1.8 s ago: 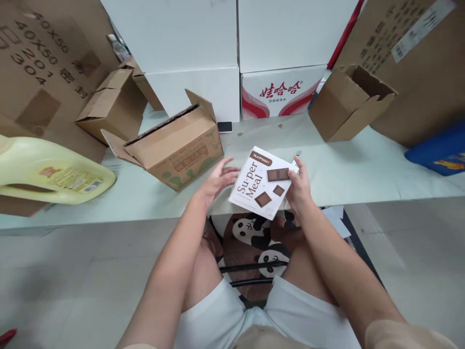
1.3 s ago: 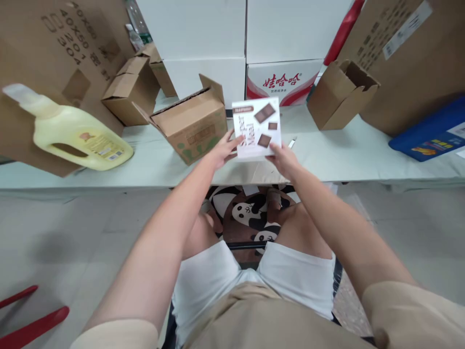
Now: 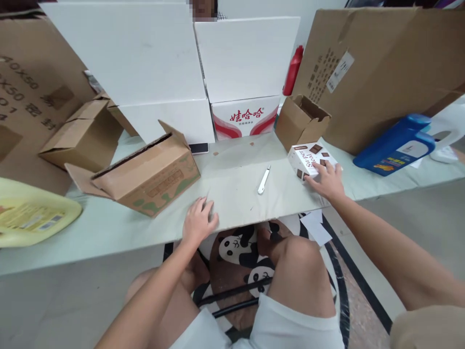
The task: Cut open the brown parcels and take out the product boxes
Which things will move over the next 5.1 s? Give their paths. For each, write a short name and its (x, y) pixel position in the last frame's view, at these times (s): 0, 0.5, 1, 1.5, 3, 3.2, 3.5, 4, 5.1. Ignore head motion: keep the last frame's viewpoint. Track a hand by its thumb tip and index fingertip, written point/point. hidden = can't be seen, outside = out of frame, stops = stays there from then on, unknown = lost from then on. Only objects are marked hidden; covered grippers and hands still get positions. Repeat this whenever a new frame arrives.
white Super Meal box: (311, 162) (291, 128) (286, 121) (286, 121) hidden hidden hidden hidden hidden
brown carton with green print: (145, 176) (145, 176) (145, 176) (151, 181) hidden (296, 118) (290, 122) stops
small open brown carton: (299, 122) (286, 99) (282, 95) hidden hidden hidden hidden hidden hidden
left hand: (214, 212)/(213, 202) (211, 213)/(210, 203) (214, 215)/(213, 204) (217, 217)/(215, 206) (215, 216)/(215, 202) (215, 217)/(215, 203) (217, 217)/(217, 204) (135, 166)/(144, 171) unknown
right hand: (305, 175)/(313, 165) (286, 142)/(292, 135) (258, 144)/(260, 133) (161, 140)/(165, 130) unknown

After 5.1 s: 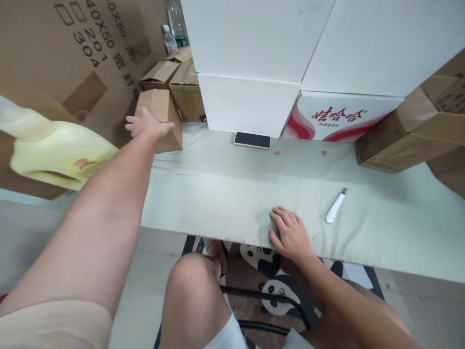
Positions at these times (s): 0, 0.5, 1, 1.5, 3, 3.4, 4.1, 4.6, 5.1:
plain brown taped parcel: hidden (244, 189) (276, 206) (282, 208) stops
white utility knife: (336, 206) (336, 206) (336, 205) (434, 249) (390, 238) (414, 237) (381, 214) (399, 223) (346, 202)
right hand: (271, 228)/(269, 214) (295, 225)/(289, 215) (332, 212)/(334, 211) (438, 243)/(410, 230) (357, 227)/(354, 228) (377, 229)/(375, 229) (352, 212)/(352, 212) (393, 219)/(388, 219) (346, 212)/(339, 202)

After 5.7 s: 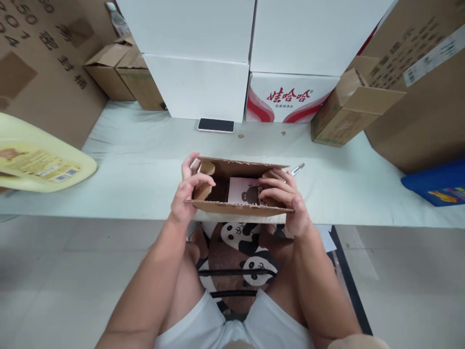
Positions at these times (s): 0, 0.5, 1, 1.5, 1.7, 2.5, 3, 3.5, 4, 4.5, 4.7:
plain brown taped parcel: (240, 188) (244, 193) (236, 192) (229, 184) (229, 184) (177, 143) stops
small pink product box: (244, 192) (244, 192) (236, 185) (229, 178) (232, 176) (249, 169) (254, 161) (251, 179) (279, 119) (352, 161) (349, 157)
left hand: (189, 186)/(210, 188) (200, 189)/(192, 186) (174, 178)/(167, 197) (172, 172)/(164, 191) (172, 172)/(163, 191) (140, 177)/(157, 193) (229, 179)/(224, 178) (251, 181)/(242, 174) (257, 126)/(257, 127) (238, 178)/(241, 188) (240, 178)/(242, 188)
right hand: (294, 198)/(260, 199) (270, 201)/(273, 203) (232, 199)/(226, 198) (244, 188)/(224, 187) (235, 190)/(225, 193) (259, 183)/(254, 147) (251, 175)/(276, 153) (257, 187)/(264, 177) (283, 137)/(287, 131) (344, 167)/(359, 159) (327, 171)/(338, 158)

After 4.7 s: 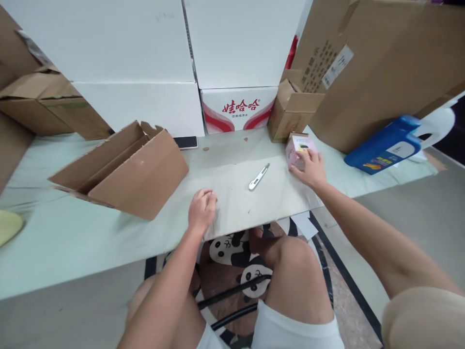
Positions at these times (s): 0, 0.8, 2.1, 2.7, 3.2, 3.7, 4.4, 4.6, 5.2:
plain brown taped parcel: (131, 173) (131, 173) (282, 134) (301, 130) (287, 114) (280, 111) stops
small pink product box: (301, 151) hidden hidden (270, 116) hidden hidden hidden hidden hidden
plain brown taped parcel: (33, 103) (33, 103) (33, 103) (33, 103) (33, 103) (33, 103) (33, 103) (52, 138) (131, 157)
left hand: (212, 193)/(217, 202) (218, 191)/(219, 197) (218, 204)/(225, 209) (221, 203)/(225, 210) (219, 202)/(222, 210) (221, 199)/(225, 207) (177, 209)/(186, 205) (168, 208)/(176, 206) (71, 210)/(90, 219)

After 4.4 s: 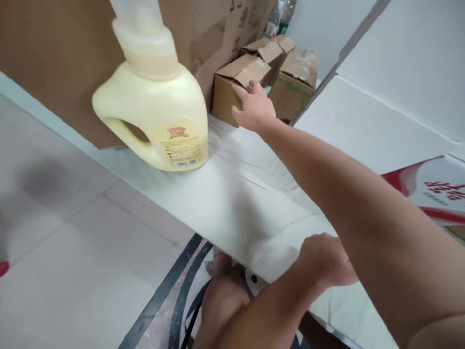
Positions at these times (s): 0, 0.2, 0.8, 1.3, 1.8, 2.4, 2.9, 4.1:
white utility knife: (412, 287) (412, 287) (412, 287) (412, 287) (412, 287) (460, 305) outside outside
plain brown taped parcel: (238, 89) (239, 88) (286, 148) (414, 300) (456, 299) (446, 314) outside hidden
left hand: (353, 267)/(352, 262) (344, 255)/(340, 253) (312, 208)/(308, 224) (398, 250)/(384, 252) (456, 291)/(412, 254) (449, 314)/(407, 265) (456, 338)/(420, 289) unknown
right hand: (231, 110)/(233, 96) (227, 106)/(230, 92) (331, 191)/(326, 165) outside outside (461, 313)/outside unknown

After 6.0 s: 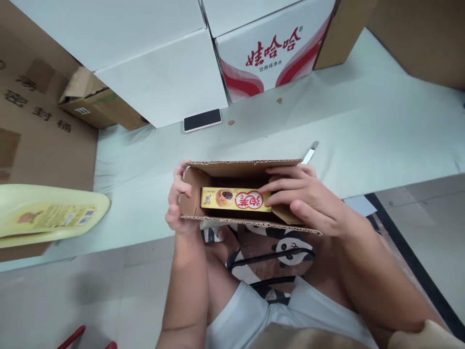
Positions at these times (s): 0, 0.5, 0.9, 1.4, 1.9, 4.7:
plain brown taped parcel: (246, 194) (250, 197) (259, 197) (252, 185) (141, 165) (144, 156)
yellow snack box: (236, 199) (236, 199) (236, 199) (223, 196) (293, 155) (330, 62)
left hand: (172, 207)/(191, 201) (180, 200)/(189, 199) (185, 195)/(196, 194) (171, 198)/(174, 191) (111, 203)/(102, 204) (260, 168)/(258, 178)
right hand: (286, 204)/(261, 206) (310, 200)/(313, 206) (278, 227)/(265, 199) (249, 215)/(239, 180) (323, 179)/(332, 171) (320, 87)/(340, 68)

